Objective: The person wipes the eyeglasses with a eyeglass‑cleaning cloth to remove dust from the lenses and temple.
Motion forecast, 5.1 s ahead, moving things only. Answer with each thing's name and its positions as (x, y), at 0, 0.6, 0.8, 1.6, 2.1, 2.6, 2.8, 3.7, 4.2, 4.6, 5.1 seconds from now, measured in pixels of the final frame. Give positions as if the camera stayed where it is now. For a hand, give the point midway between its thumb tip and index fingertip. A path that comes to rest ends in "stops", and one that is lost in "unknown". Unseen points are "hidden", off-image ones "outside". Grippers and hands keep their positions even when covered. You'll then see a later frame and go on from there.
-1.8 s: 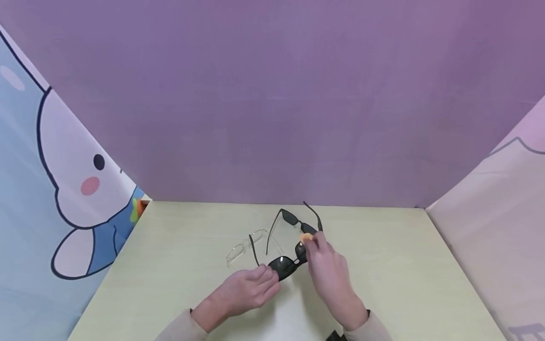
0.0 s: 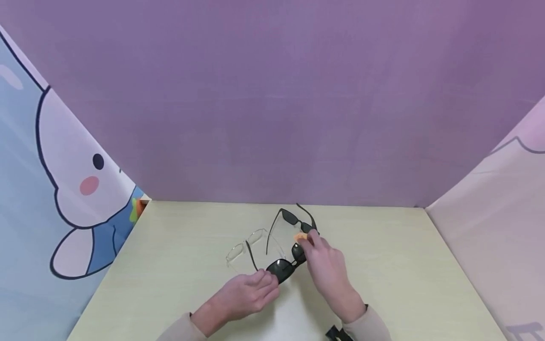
black sunglasses with gold mirrored lenses: (293, 263) (294, 263) (295, 264) (295, 254) (290, 243) (287, 229) (278, 222) (262, 217) (271, 223) (267, 226) (251, 221)
orange cleaning cloth: (301, 238) (302, 242) (305, 239) (294, 243) (299, 250) (293, 264) (293, 266) (288, 265) (284, 269) stops
left hand: (271, 286) (269, 284) (273, 286) (274, 280) (273, 268) (273, 261) (270, 255) (271, 254) (275, 260) (276, 266) (259, 260)
right hand: (303, 246) (303, 250) (309, 246) (292, 250) (297, 258) (289, 264) (289, 264) (287, 259) (281, 265) stops

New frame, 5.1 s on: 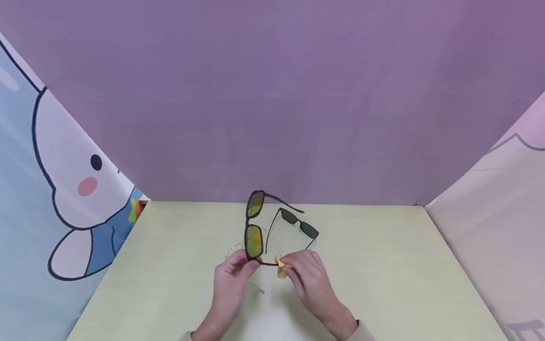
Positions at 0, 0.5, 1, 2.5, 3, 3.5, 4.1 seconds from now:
black sunglasses with gold mirrored lenses: (250, 221) (253, 221) (256, 224) (253, 228) (260, 231) (245, 226) (252, 240)
orange cleaning cloth: (281, 268) (282, 268) (271, 271) (278, 278) (270, 280) (283, 282) (290, 287)
left hand: (258, 260) (256, 260) (262, 263) (257, 269) (264, 271) (251, 266) (254, 278)
right hand: (279, 266) (280, 265) (269, 267) (276, 276) (268, 277) (279, 280) (290, 285)

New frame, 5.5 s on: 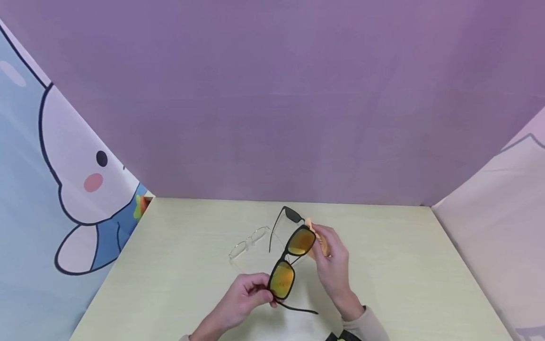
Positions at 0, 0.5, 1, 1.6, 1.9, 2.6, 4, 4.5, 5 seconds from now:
black sunglasses with gold mirrored lenses: (287, 258) (289, 260) (287, 258) (287, 255) (288, 255) (292, 261) (292, 267) (294, 264) (300, 270)
orange cleaning cloth: (318, 241) (315, 236) (316, 253) (315, 256) (318, 252) (322, 245) (323, 260) (326, 255) (322, 242)
left hand: (274, 296) (274, 300) (274, 296) (273, 294) (273, 293) (274, 297) (277, 303) (278, 300) (282, 306)
right hand: (311, 234) (310, 236) (307, 244) (310, 248) (311, 243) (314, 239) (314, 249) (316, 245) (315, 244)

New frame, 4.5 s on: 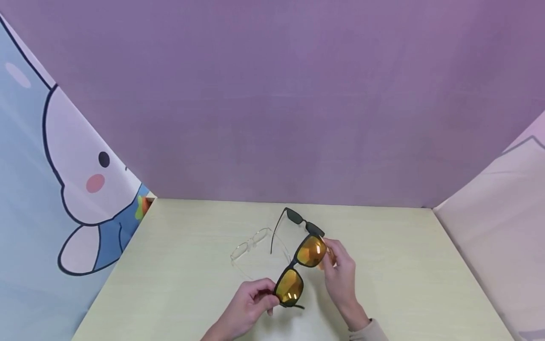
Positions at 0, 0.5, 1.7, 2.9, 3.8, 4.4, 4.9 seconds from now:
black sunglasses with gold mirrored lenses: (295, 265) (301, 271) (298, 266) (242, 227) (215, 227) (219, 238) (220, 242)
orange cleaning cloth: (328, 256) (324, 244) (330, 256) (331, 272) (329, 276) stops
left hand: (280, 301) (284, 307) (280, 298) (230, 260) (201, 252) (202, 256) (209, 257)
right hand: (317, 247) (317, 246) (318, 248) (329, 268) (327, 274) stops

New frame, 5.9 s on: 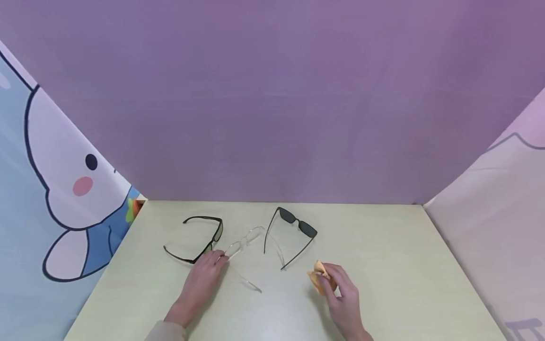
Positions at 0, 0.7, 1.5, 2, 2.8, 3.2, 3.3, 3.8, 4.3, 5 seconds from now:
clear wire-frame eyeglasses: (244, 240) (241, 256) (271, 268) (277, 285) (275, 278) (264, 267) (264, 266) (274, 275) (292, 267) (297, 257)
orange cleaning cloth: (318, 276) (317, 277) (296, 278) (278, 283) (282, 283) (281, 284) (282, 283) (284, 281) (286, 276) (286, 270)
left hand: (221, 262) (232, 268) (251, 276) (266, 282) (271, 279) (272, 286) (272, 286) (275, 287) (274, 293) (278, 285)
right hand: (317, 273) (315, 274) (295, 274) (276, 283) (278, 286) (279, 285) (280, 283) (282, 282) (285, 275) (284, 270)

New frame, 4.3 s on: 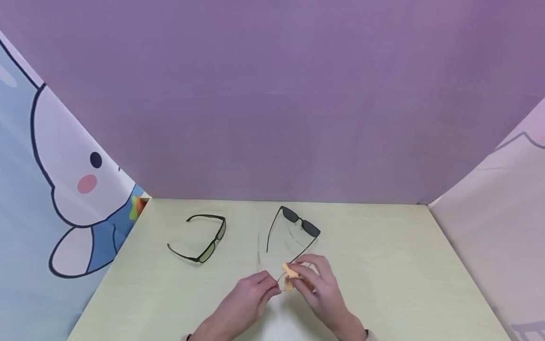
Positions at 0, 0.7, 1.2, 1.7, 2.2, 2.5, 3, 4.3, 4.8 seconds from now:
clear wire-frame eyeglasses: (295, 267) (301, 257) (300, 254) (297, 254) (297, 255) (296, 253) (298, 253) (295, 262) (295, 263)
orange cleaning cloth: (290, 276) (290, 269) (292, 267) (286, 269) (284, 274) (286, 269) (291, 268) (308, 257) (314, 255)
right hand: (288, 274) (287, 269) (290, 269) (285, 271) (282, 276) (282, 272) (285, 271) (305, 260) (310, 254)

